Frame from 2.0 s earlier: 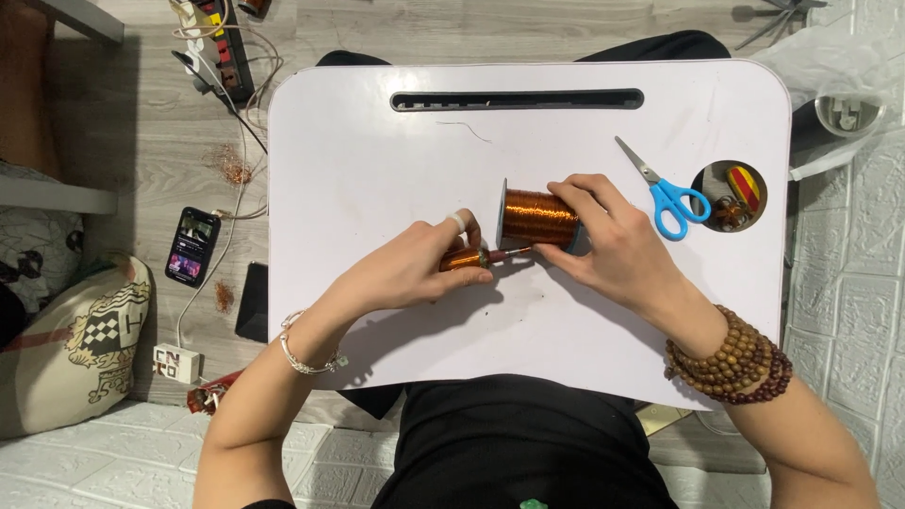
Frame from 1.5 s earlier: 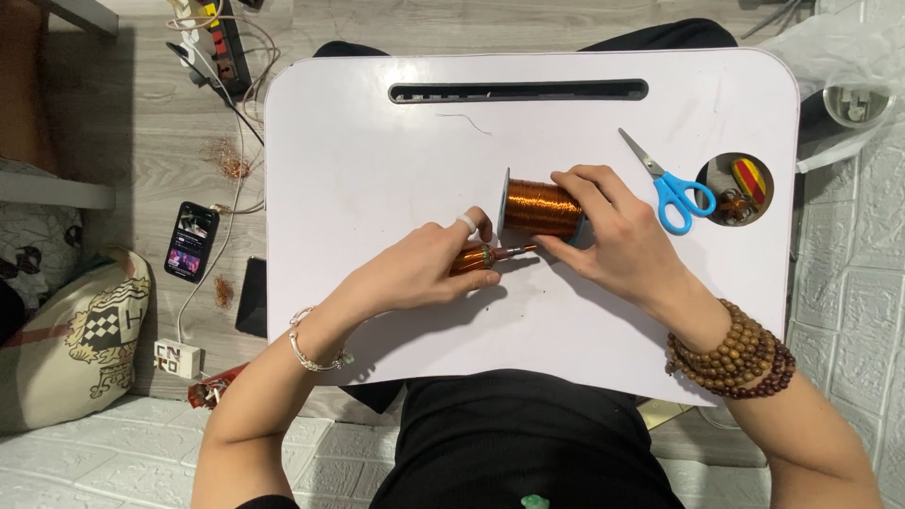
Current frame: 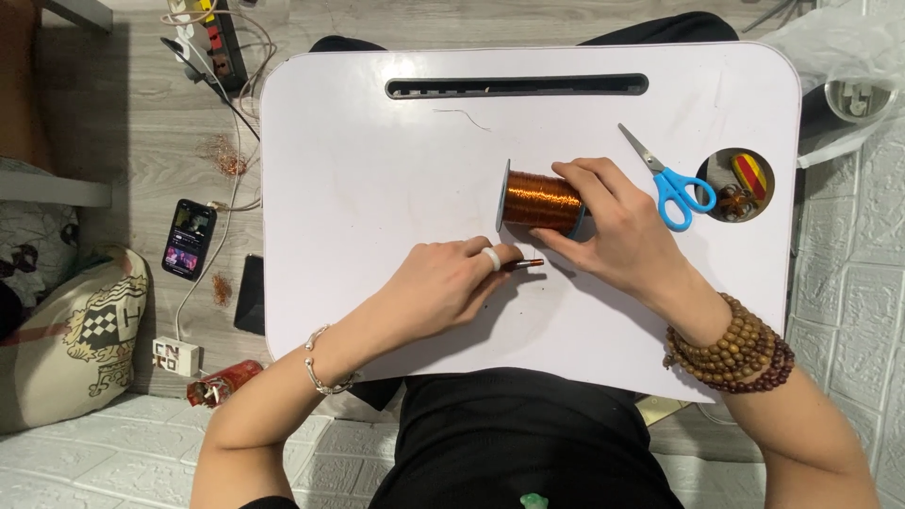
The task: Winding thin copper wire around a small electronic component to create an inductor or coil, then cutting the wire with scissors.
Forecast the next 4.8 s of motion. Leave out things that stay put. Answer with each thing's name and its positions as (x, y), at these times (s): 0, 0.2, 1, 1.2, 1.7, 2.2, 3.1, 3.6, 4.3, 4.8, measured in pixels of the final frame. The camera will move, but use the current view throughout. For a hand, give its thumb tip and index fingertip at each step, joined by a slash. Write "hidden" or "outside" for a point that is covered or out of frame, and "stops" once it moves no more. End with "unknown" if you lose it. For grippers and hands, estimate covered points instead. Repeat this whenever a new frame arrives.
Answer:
small copper-wound motor armature: (506, 266) (504, 266) (498, 275) (506, 278) (506, 278) (491, 250) (507, 145) (488, 136) (480, 209) (457, 192)
large spool of copper wire: (543, 201) (542, 200) (543, 200) (544, 201) (544, 197) (546, 202) (548, 262) (552, 333) (552, 408) (552, 408)
left hand: (501, 271)/(509, 260) (495, 265)/(503, 263) (515, 283)/(522, 250) (515, 285)/(517, 275) (515, 283)/(508, 270) (504, 251)/(520, 244) (531, 142)/(528, 148) (522, 127)/(525, 122) (492, 222)/(517, 179) (477, 195)/(504, 173)
right hand: (543, 227)/(555, 164) (541, 229)/(553, 166) (543, 225)/(557, 160) (542, 225)/(557, 159) (543, 222)/(556, 155) (546, 226)/(555, 158) (544, 207)/(529, 189) (540, 248)/(516, 253) (542, 198)/(516, 186) (543, 201)/(522, 207)

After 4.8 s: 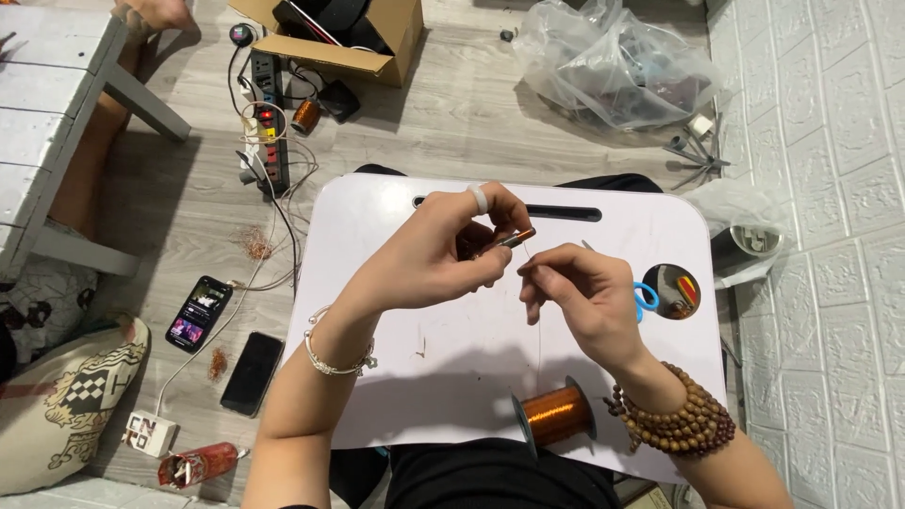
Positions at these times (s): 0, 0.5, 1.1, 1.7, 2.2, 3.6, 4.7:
small copper-wound motor armature: (488, 246) (487, 254) (488, 265) (488, 269) (489, 260) (510, 235) (525, 226)
left hand: (501, 249)/(519, 236) (503, 249)/(512, 247) (515, 265)/(519, 259) (518, 273)/(524, 268) (516, 272)/(516, 259) (519, 184)/(544, 171) (525, 164)/(557, 178)
right hand: (540, 267)/(524, 271) (523, 251)/(508, 253) (525, 273)/(518, 272) (527, 286)/(523, 291) (533, 290)/(506, 275) (538, 254)/(520, 219) (497, 263)/(504, 237)

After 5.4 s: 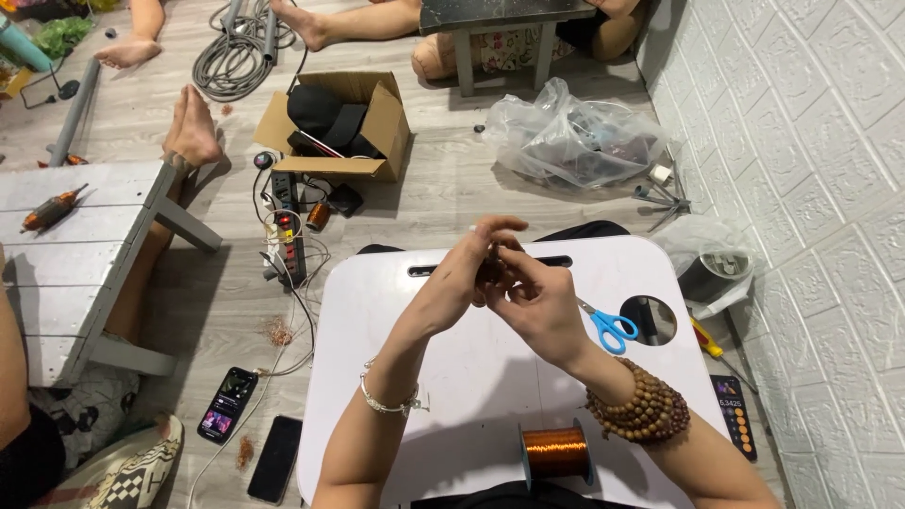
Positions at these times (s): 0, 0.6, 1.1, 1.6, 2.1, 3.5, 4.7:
small copper-wound motor armature: (491, 269) (495, 250) (495, 276) (501, 287) (507, 294) (515, 332) (471, 293)
left hand: (482, 223)/(523, 225) (503, 255)/(513, 239) (502, 288)/(500, 270) (498, 292)/(491, 276) (499, 304)/(490, 286) (519, 330)/(500, 319) (492, 296)/(513, 292)
right hand: (484, 286)/(484, 255) (530, 274)/(514, 260) (525, 309)/(520, 291) (530, 319)/(519, 303) (533, 325)/(519, 319) (541, 325)/(532, 312) (526, 332)/(522, 320)

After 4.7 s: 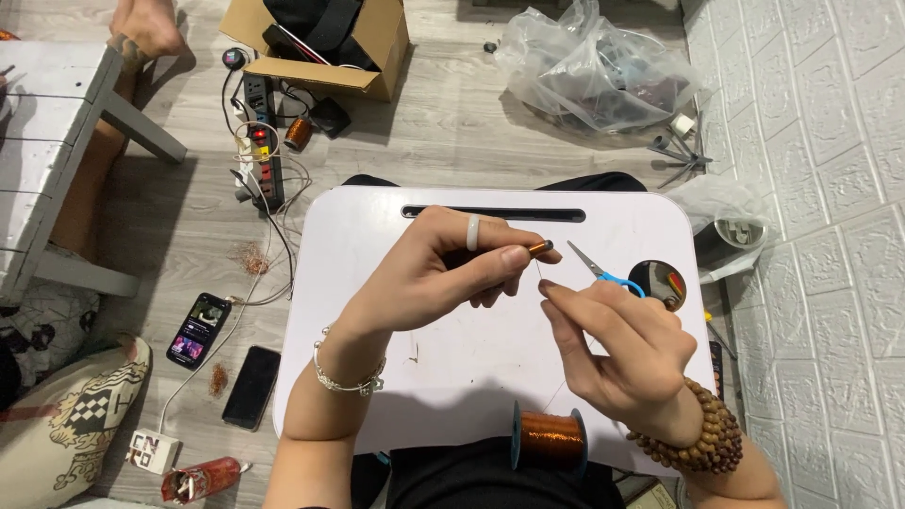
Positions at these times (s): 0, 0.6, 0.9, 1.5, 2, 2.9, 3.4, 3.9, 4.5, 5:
small copper-wound motor armature: (495, 254) (497, 260) (504, 272) (516, 301) (515, 290) (543, 334) (540, 337) (539, 330) (496, 265) (513, 267)
left hand: (522, 262)/(546, 257) (529, 268)/(547, 260) (535, 275)/(552, 269) (541, 302)/(548, 298) (537, 297)/(548, 290) (545, 342)/(542, 332) (546, 344)/(537, 333) (547, 338)/(539, 327) (517, 278)/(520, 250) (520, 274)/(522, 258)
right hand: (550, 301)/(549, 288) (564, 296)/(557, 283) (562, 297)/(553, 291) (565, 290)/(565, 290) (570, 310)/(570, 312) (566, 288)/(556, 289) (568, 290)/(559, 288) (567, 287)/(558, 285) (542, 299)/(530, 294) (550, 305)/(542, 299)

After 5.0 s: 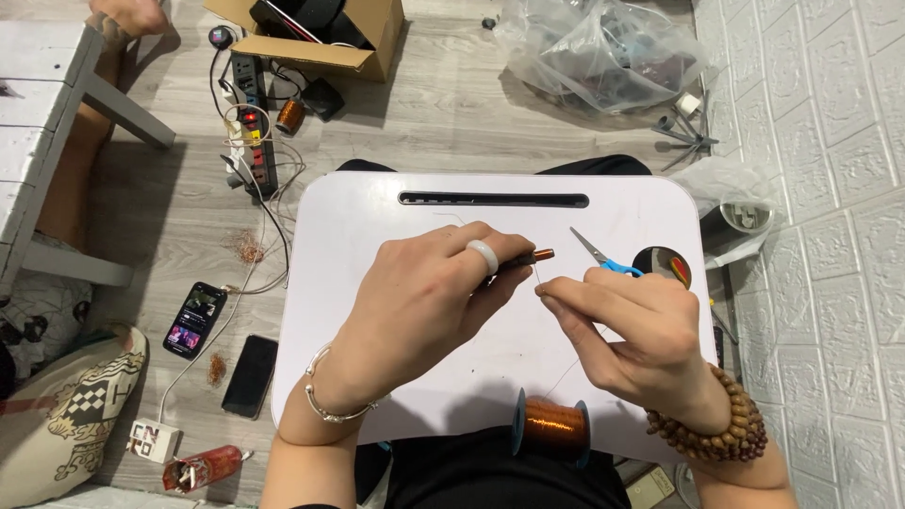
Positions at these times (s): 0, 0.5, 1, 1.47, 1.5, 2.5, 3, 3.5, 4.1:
small copper-wound motor armature: (512, 263) (540, 298) (545, 325) (544, 324) (543, 322) (517, 285) (518, 306) (524, 322) (501, 283)
left hand: (520, 271)/(521, 254) (517, 307)/(527, 289) (535, 326)/(532, 308) (529, 332)/(530, 314) (528, 331)/(529, 313) (504, 302)/(496, 288) (503, 315)/(489, 309) (515, 330)/(502, 317) (506, 304)/(510, 274)
right hand: (551, 301)/(542, 296) (558, 297)/(553, 288) (560, 308)/(550, 306) (552, 312)/(539, 310) (552, 312)/(537, 310) (537, 304)/(529, 293) (537, 300)/(529, 295) (538, 307)/(533, 306) (537, 295)/(524, 275)

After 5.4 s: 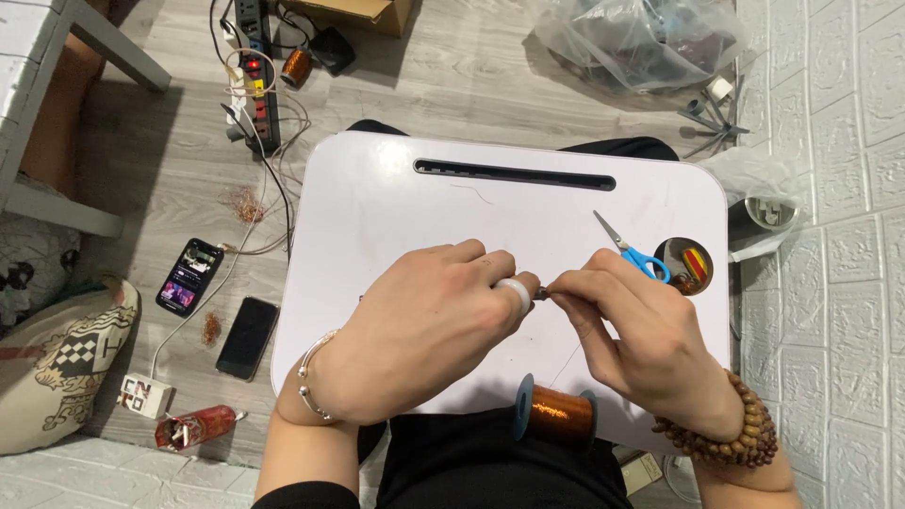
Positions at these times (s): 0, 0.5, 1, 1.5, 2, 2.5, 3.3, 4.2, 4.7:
small copper-wound motor armature: (539, 293) (537, 295) (545, 315) (554, 300) (548, 279) (541, 290) (541, 302) (549, 291) (549, 283)
left hand: (503, 312)/(512, 299) (502, 311)/(510, 298) (503, 322)/(517, 302) (544, 311)/(556, 289) (563, 298)/(569, 279) (548, 306)/(569, 291) (547, 322)/(553, 310) (538, 309)/(573, 278) (548, 302)/(562, 271)
right hand: (560, 299)/(556, 287) (559, 301)/(557, 293) (561, 304)/(556, 302) (579, 296)/(566, 295) (574, 298)/(567, 283) (568, 310)/(563, 293) (563, 319)/(560, 305) (569, 302)/(570, 288) (572, 301)/(572, 292)

